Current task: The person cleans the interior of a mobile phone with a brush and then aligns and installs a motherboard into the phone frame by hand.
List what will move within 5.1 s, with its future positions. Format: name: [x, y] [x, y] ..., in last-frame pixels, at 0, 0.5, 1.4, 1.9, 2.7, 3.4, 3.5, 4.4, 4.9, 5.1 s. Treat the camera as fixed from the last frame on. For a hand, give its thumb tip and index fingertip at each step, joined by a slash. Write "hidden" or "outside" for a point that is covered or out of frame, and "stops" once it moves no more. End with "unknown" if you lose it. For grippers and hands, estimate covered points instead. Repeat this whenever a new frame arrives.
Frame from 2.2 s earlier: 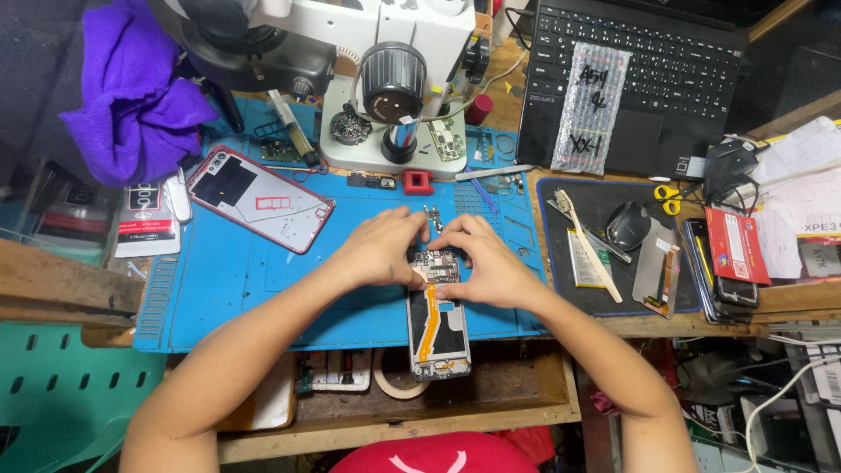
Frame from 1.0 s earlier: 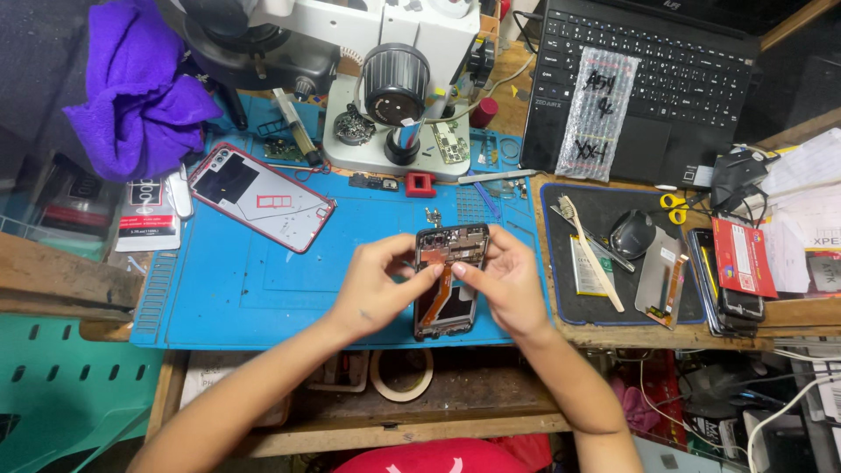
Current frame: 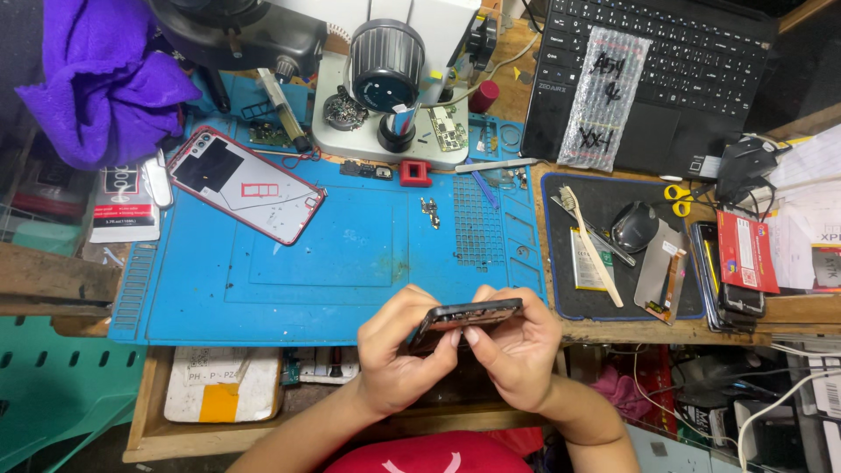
opened phone frame with motherboard and orange ribbon cable: [459, 330] [443, 307] [433, 310] [433, 311] [425, 302] [441, 304] [443, 309] [440, 312] [469, 336] [474, 338]
left hand: [455, 329]/[450, 315] [440, 300]/[435, 289] [428, 293]/[425, 284] [428, 292]/[423, 286] [419, 280]/[416, 273] [434, 282]/[437, 276] [437, 284]/[440, 279] [434, 296]/[436, 289] [458, 345]/[455, 334] [465, 353]/[461, 337]
right hand: [469, 333]/[485, 315] [451, 298]/[461, 275] [440, 288]/[447, 266] [441, 289]/[443, 263] [450, 281]/[450, 250] [473, 287]/[469, 258] [452, 287]/[449, 258] [453, 298]/[449, 274] [479, 339]/[500, 344] [485, 348]/[482, 347]

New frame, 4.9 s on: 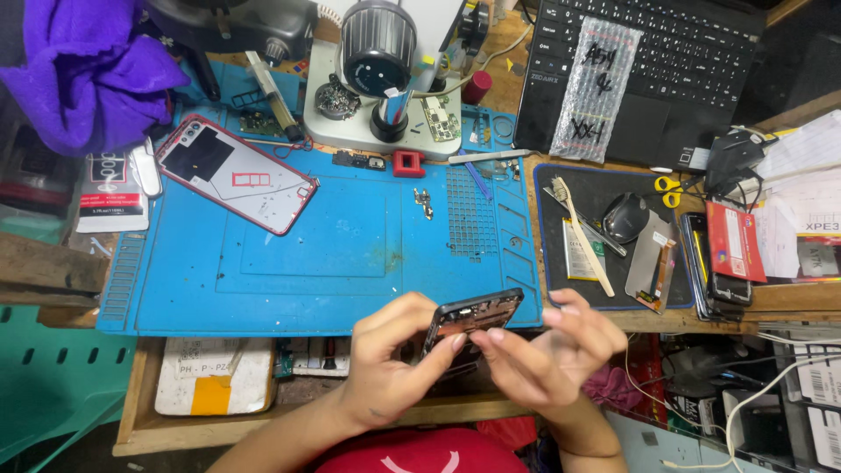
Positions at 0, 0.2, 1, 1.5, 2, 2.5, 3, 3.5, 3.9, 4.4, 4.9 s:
opened phone frame with motherboard and orange ribbon cable: [467, 328] [471, 331] [479, 341] [487, 347] [475, 343] [473, 337] [467, 341] [466, 338] [464, 335] [460, 326] [463, 329]
left hand: [456, 338]/[453, 327] [462, 346]/[458, 330] [470, 355]/[472, 337] [469, 357]/[474, 345] [468, 341]/[470, 323] [469, 331]/[468, 320] [467, 327]/[459, 320] [466, 327]/[459, 316] [465, 322]/[457, 313] [447, 302]/[453, 297] [451, 307]/[459, 297]
right hand: [476, 332]/[499, 337] [482, 341]/[479, 340] [486, 338]/[494, 342] [493, 351]/[540, 289] [485, 332]/[489, 299] [481, 329]/[488, 305] [475, 327]/[483, 294] [474, 326]/[485, 297] [470, 319]/[484, 292] [469, 306]/[501, 256] [471, 309]/[475, 305]

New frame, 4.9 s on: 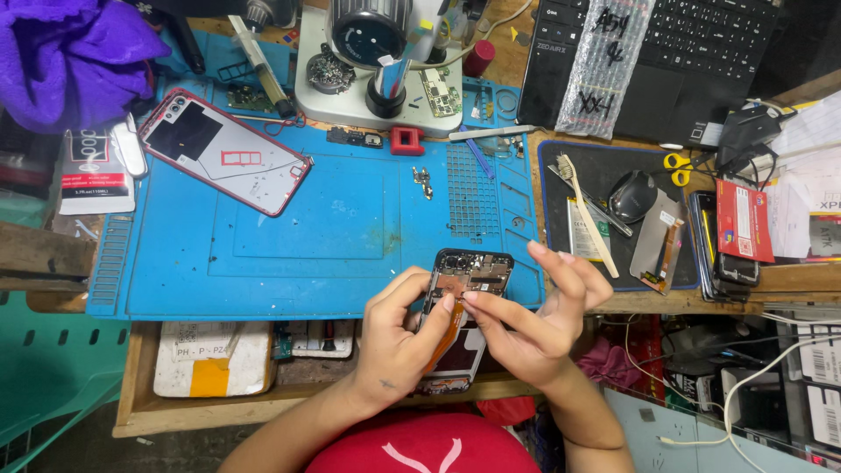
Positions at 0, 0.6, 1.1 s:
left hand: [447, 297]/[457, 286] [459, 310]/[460, 297] [465, 313]/[461, 297]
right hand: [469, 299]/[473, 295] [473, 306]/[473, 305] [478, 311]/[511, 246]

